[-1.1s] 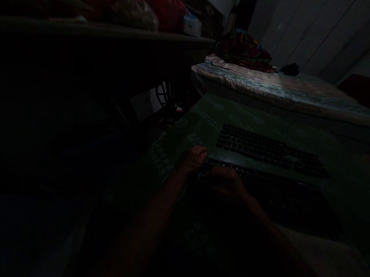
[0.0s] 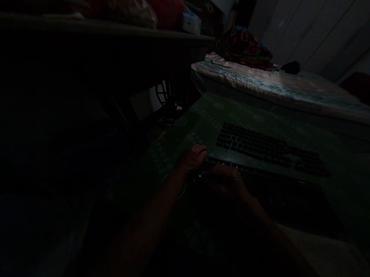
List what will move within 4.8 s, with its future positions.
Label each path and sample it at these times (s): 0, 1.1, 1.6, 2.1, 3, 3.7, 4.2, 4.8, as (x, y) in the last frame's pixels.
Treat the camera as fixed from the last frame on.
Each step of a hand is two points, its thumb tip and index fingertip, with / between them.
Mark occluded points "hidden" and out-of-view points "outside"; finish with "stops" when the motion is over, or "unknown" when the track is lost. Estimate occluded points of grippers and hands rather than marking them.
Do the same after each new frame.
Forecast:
right hand: (209, 180)/(206, 182) (207, 181)/(205, 186) (209, 182)/(205, 183) (210, 179)/(207, 181) (210, 185)/(207, 188) (207, 183)/(205, 187) (209, 182)/(205, 184) (202, 188)/(200, 192)

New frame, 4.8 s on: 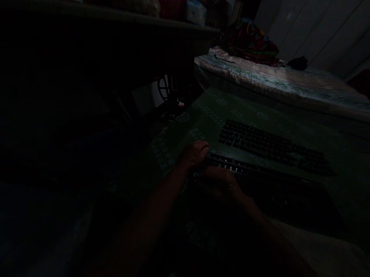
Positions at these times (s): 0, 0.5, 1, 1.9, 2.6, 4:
small dark cleaning brush: (199, 175) (201, 179) (204, 177) (202, 179) (205, 180) (206, 176)
right hand: (204, 183)/(201, 188) (205, 187)/(202, 189) (207, 187)/(204, 188) (210, 187)/(207, 189) (211, 188)/(209, 191) (211, 183)/(210, 187)

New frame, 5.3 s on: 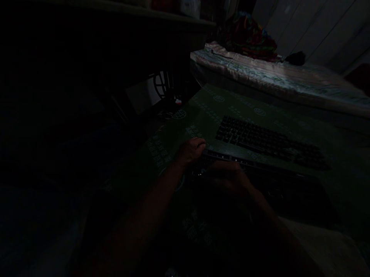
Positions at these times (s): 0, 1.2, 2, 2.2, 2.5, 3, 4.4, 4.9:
small dark cleaning brush: (204, 172) (206, 176) (200, 178) (203, 178) (208, 182) (204, 174) (212, 173) (206, 177)

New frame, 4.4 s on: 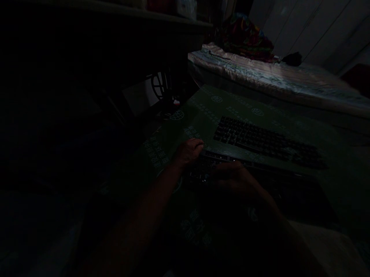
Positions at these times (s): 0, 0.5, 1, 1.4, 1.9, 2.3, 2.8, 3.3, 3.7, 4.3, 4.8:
small dark cleaning brush: (210, 174) (204, 178) (213, 176) (215, 175) (215, 171) (215, 171) (209, 173) (208, 173) (209, 173) (208, 173) (204, 177)
right hand: (214, 184)/(210, 185) (213, 185)/(210, 188) (220, 183)/(215, 182) (221, 179)/(217, 178) (220, 177)/(216, 176) (222, 177)/(218, 176) (215, 182)/(212, 185) (215, 180)/(211, 184) (214, 182)/(211, 185) stops

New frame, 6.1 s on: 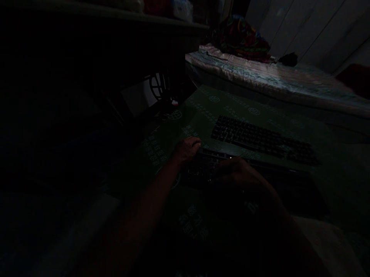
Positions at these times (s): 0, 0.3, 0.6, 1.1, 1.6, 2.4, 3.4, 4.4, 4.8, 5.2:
small dark cleaning brush: (213, 179) (212, 181) (211, 180) (209, 179) (210, 177) (210, 179) (215, 176) (218, 169) (220, 167) (219, 166)
right hand: (220, 181)/(216, 182) (219, 184)/(215, 185) (219, 183)/(214, 183) (213, 183)/(209, 184) (218, 181)/(215, 181) (218, 184)/(214, 184) (223, 179)/(219, 178) (225, 176)/(218, 174) stops

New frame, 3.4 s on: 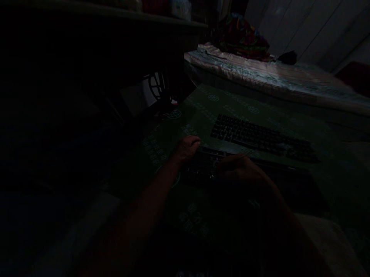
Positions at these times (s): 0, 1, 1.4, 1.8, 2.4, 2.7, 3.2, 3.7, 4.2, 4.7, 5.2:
small dark cleaning brush: (214, 174) (218, 167) (220, 165) (219, 164) (219, 164) (219, 164) (223, 163) (217, 161) (218, 160) (226, 156) (214, 161)
right hand: (223, 177)/(219, 176) (225, 174)/(218, 172) (224, 173)/(219, 173) (225, 172)/(220, 173) (223, 169)/(218, 168) (223, 169)/(219, 169) (226, 169)/(222, 169) (218, 164)/(213, 165) (219, 163)/(215, 162) (227, 156)/(225, 156) (220, 161)/(219, 161)

